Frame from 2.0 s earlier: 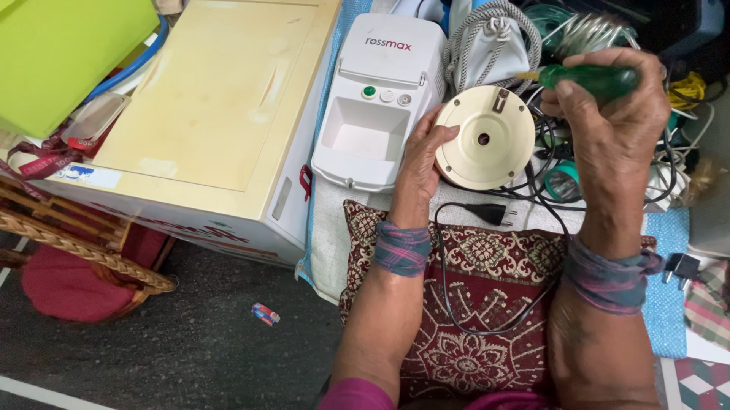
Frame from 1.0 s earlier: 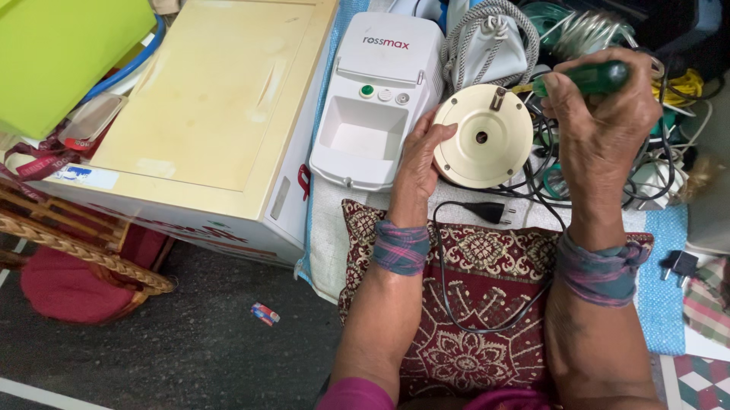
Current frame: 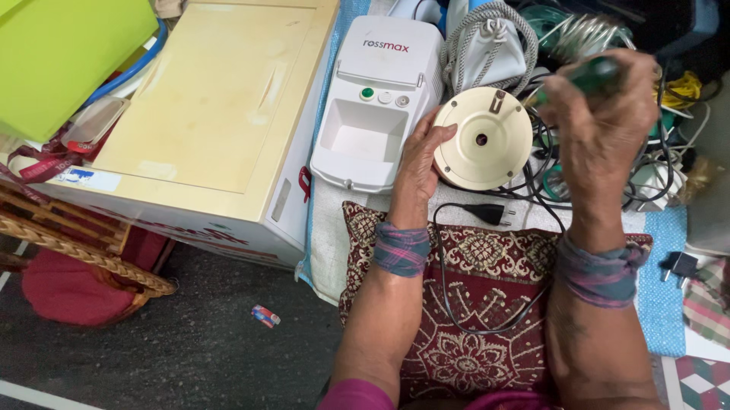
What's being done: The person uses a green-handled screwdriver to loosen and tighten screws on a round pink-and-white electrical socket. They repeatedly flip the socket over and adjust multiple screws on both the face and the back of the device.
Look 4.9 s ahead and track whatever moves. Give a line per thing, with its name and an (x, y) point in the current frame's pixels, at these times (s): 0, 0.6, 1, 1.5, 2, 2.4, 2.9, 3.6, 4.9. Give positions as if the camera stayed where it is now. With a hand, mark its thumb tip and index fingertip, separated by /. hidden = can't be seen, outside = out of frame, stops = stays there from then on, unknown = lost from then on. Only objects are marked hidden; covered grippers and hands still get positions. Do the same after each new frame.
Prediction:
green-handled screwdriver: (573, 84) (557, 84) (569, 89) (563, 85) (587, 95) (582, 89) (603, 86) (581, 84) (559, 107)
round pink-and-white socket: (481, 139) (483, 141) (483, 140) (483, 140) (482, 140) (481, 140) (482, 141) (482, 140) (461, 106)
left hand: (455, 125)/(444, 104) (458, 125)/(448, 103) (457, 127)/(443, 103) (455, 124)/(445, 104) (455, 126)/(444, 105) (454, 126)/(445, 104) (453, 125)/(446, 109) (456, 122)/(448, 108) (430, 111)/(408, 83)
right hand: (558, 74)/(585, 71) (546, 81)/(573, 63) (555, 76)/(584, 64) (547, 85)/(571, 75) (573, 72)/(595, 79) (572, 73)/(594, 78) (594, 61)/(609, 73) (558, 72)/(597, 70) (547, 86)/(582, 79)

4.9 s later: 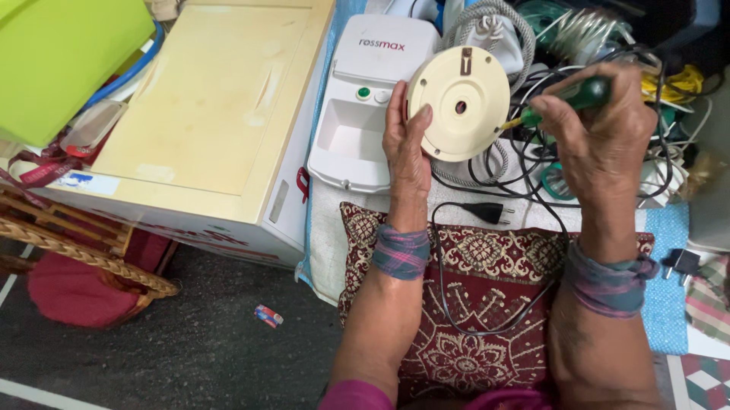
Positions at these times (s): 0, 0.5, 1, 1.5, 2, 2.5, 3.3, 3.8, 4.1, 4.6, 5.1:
green-handled screwdriver: (555, 105) (681, 97) (641, 95) (578, 107) (568, 112) (541, 117) (559, 110) (565, 108) (562, 115) (565, 114) (545, 118)
round pink-and-white socket: (459, 105) (513, 107) (494, 146) (478, 143) (476, 142) (477, 147) (494, 147) (489, 147) (484, 155) (485, 163) (480, 144)
left hand: (427, 110)/(405, 82) (508, 143)/(499, 92) (474, 155)/(444, 118) (458, 128)/(442, 112) (453, 118)/(437, 104) (482, 137)/(437, 115) (534, 168)/(490, 122) (529, 166)/(498, 130) (478, 139)/(434, 114) (467, 148)/(434, 131) (447, 130)/(435, 114)
right hand: (543, 84)/(578, 76) outside/(711, 83) (678, 78)/(675, 71) (562, 95)/(604, 83) (562, 103)/(587, 98) (519, 120)/(545, 112) (536, 112)/(555, 107) (548, 101)/(568, 101) (551, 103)/(566, 103) (556, 98)/(571, 100) (535, 116)/(550, 109)

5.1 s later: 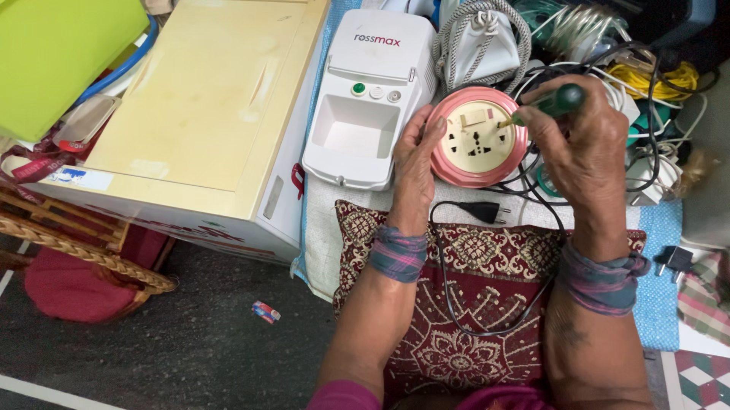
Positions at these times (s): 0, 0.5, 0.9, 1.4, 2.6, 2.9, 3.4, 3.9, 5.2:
green-handled screwdriver: (541, 109) (542, 108) (553, 109) (556, 116) (551, 108) (520, 116) (519, 119) (513, 119) (531, 123)
left hand: (444, 123)/(432, 107) (448, 123)/(433, 108) (444, 122)/(432, 107) (448, 122)/(433, 108) (448, 123)/(432, 106) (451, 122)/(434, 105) (449, 120)/(437, 105) (449, 119)/(438, 105) (464, 110)/(445, 92)
right hand: (530, 107)/(546, 101) (524, 106)/(544, 87) (531, 102)/(570, 107) (550, 105)/(565, 97) (536, 106)/(557, 96) (502, 120)/(520, 104) (501, 127)/(520, 110) (493, 128)/(515, 104) (522, 120)/(533, 102)

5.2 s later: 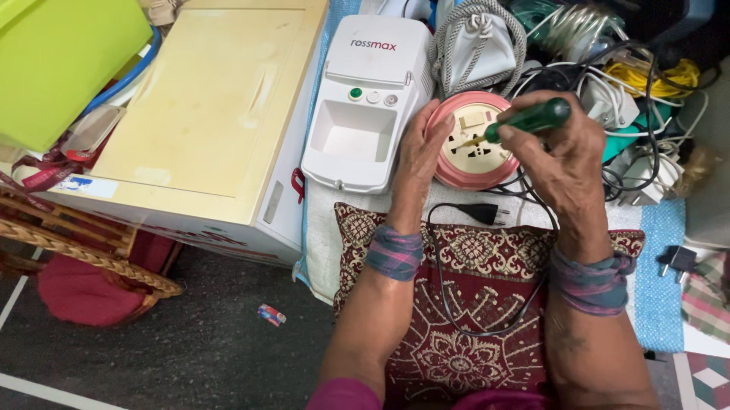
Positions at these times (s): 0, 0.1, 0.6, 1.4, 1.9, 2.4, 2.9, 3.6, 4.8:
green-handled screwdriver: (516, 125) (525, 122) (527, 134) (529, 130) (533, 125) (536, 119) (549, 109) (543, 110) (587, 106)
right hand: (506, 123)/(516, 105) (515, 123)/(529, 107) (518, 135)/(525, 118) (511, 133)/(530, 120) (511, 124)/(535, 120) (517, 117)/(545, 110) (531, 107)/(558, 101) (524, 107)/(555, 93) (573, 92)/(611, 76)

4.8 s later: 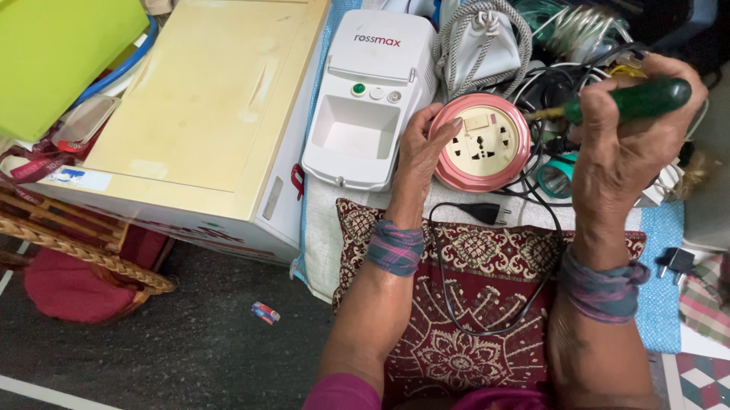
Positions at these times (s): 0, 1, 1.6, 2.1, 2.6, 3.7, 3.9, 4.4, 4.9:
green-handled screwdriver: (605, 105) (567, 105) (566, 114) (566, 110) (524, 121) (549, 117) (527, 121) (543, 126) (537, 124)
right hand: (591, 90)/(630, 75) (559, 95)/(576, 89) (564, 111)/(578, 93) (567, 102)/(582, 86) (512, 121)/(520, 109) (542, 115)/(556, 100) (515, 116)/(524, 104) (530, 120)/(542, 118) (515, 122)/(537, 117)

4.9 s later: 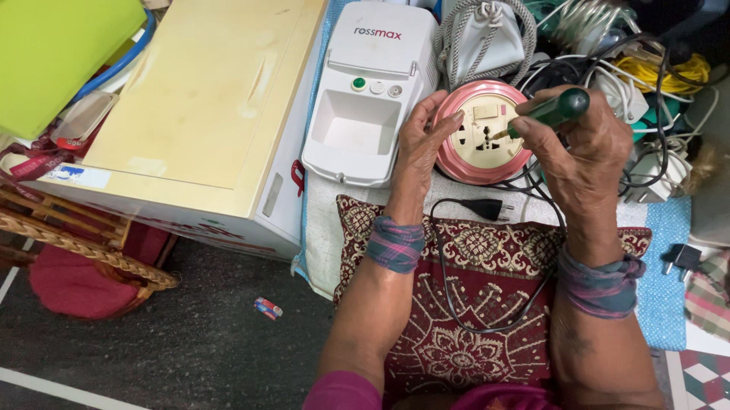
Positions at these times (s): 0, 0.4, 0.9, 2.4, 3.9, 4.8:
green-handled screwdriver: (540, 117) (524, 120) (539, 125) (535, 131) (524, 122) (553, 110)
right hand: (517, 115)/(539, 110) (501, 131)/(519, 117) (521, 121)/(536, 118) (513, 124)/(526, 119) (504, 125)/(516, 112) (539, 108)/(558, 93)

